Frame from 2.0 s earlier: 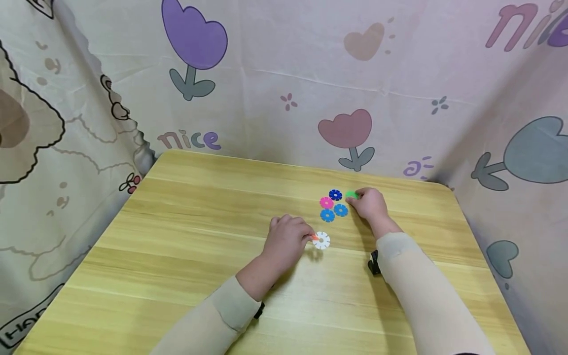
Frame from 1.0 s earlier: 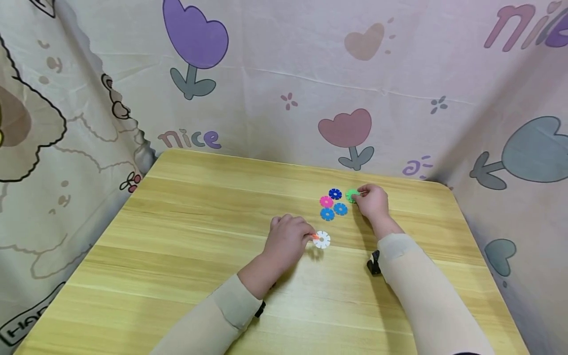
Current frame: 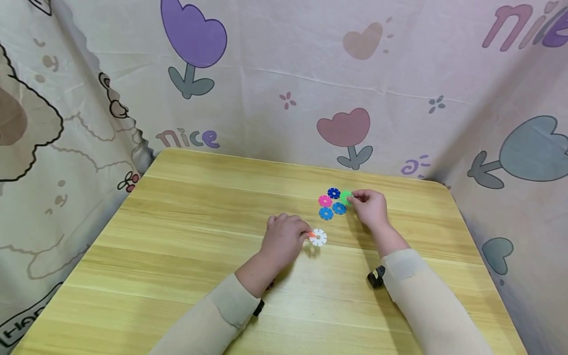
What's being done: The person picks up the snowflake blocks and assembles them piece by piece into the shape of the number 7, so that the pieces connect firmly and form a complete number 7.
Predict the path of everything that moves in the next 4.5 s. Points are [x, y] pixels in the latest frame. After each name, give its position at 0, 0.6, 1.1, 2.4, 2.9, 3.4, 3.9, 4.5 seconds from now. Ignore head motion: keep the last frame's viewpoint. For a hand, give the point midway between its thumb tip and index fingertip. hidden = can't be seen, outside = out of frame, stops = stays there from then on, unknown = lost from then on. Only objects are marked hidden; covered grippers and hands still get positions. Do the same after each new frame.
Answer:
green snowflake block: [346, 198] [340, 207] [335, 212] [328, 227] stops
right hand: [346, 197] [341, 206] [336, 213] [329, 230] stops

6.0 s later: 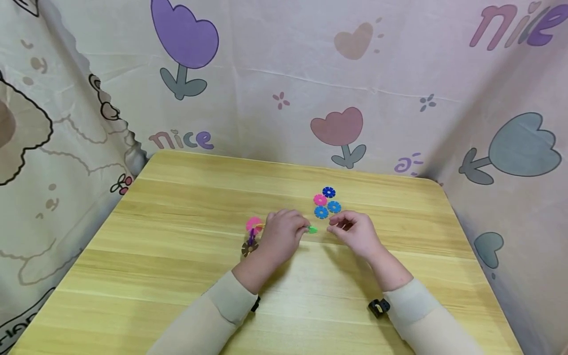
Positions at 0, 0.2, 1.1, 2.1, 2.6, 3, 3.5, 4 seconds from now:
right hand: [325, 226] [332, 217] [333, 205] [335, 207] [338, 207] [338, 208] [339, 213] [335, 220]

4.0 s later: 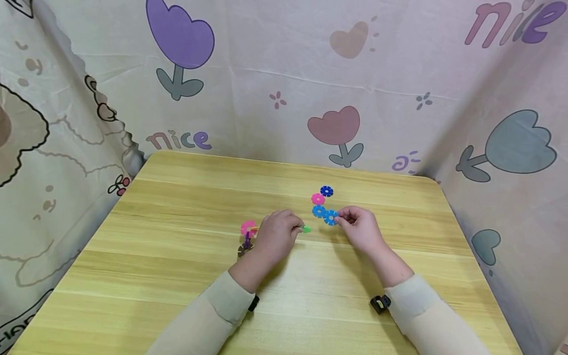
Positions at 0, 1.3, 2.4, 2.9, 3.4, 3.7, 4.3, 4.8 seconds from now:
light blue snowflake block: [331, 217] [317, 227] [316, 226] [314, 224] [314, 225] stops
right hand: [332, 219] [318, 227] [316, 226] [314, 225] [314, 225] [319, 221] [321, 213] [319, 211]

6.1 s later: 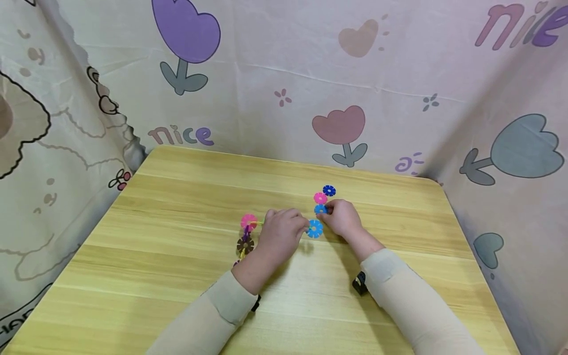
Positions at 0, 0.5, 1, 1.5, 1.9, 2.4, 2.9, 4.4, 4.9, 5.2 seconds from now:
light blue snowflake block: [320, 209] [321, 209] [321, 210] [323, 216] [326, 218] [329, 221] [330, 226] [325, 228] [328, 223] [322, 223]
right hand: [317, 211] [318, 211] [320, 211] [324, 218] [327, 220] [330, 224] [330, 229] [326, 231] [327, 226] [320, 227]

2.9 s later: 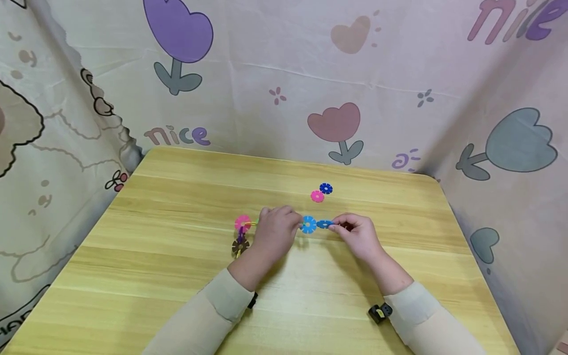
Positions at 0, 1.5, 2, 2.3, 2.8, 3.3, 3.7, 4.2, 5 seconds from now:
multicolored snowflake block chain: [243, 224] [245, 224] [250, 215] [243, 215] [236, 217] stops
light blue snowflake block: [325, 224] [320, 226] [322, 220] [317, 221] [311, 224] stops
right hand: [326, 226] [322, 229] [322, 223] [315, 224] [323, 220] [332, 199] [332, 190] [328, 187] [324, 188]

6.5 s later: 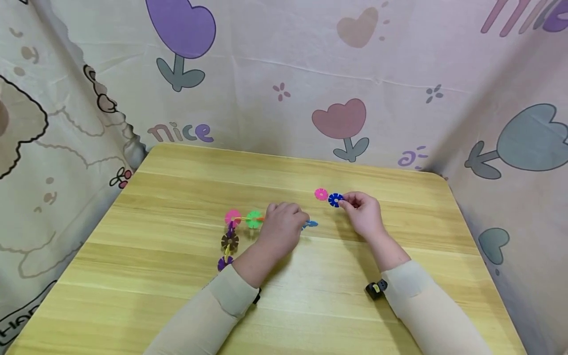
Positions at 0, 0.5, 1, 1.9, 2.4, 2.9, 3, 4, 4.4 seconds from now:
dark blue snowflake block: [335, 199] [332, 211] [326, 220] [322, 221] stops
right hand: [336, 201] [333, 213] [326, 219] [323, 222] [323, 221] [323, 219] [323, 218] [322, 195] [319, 193]

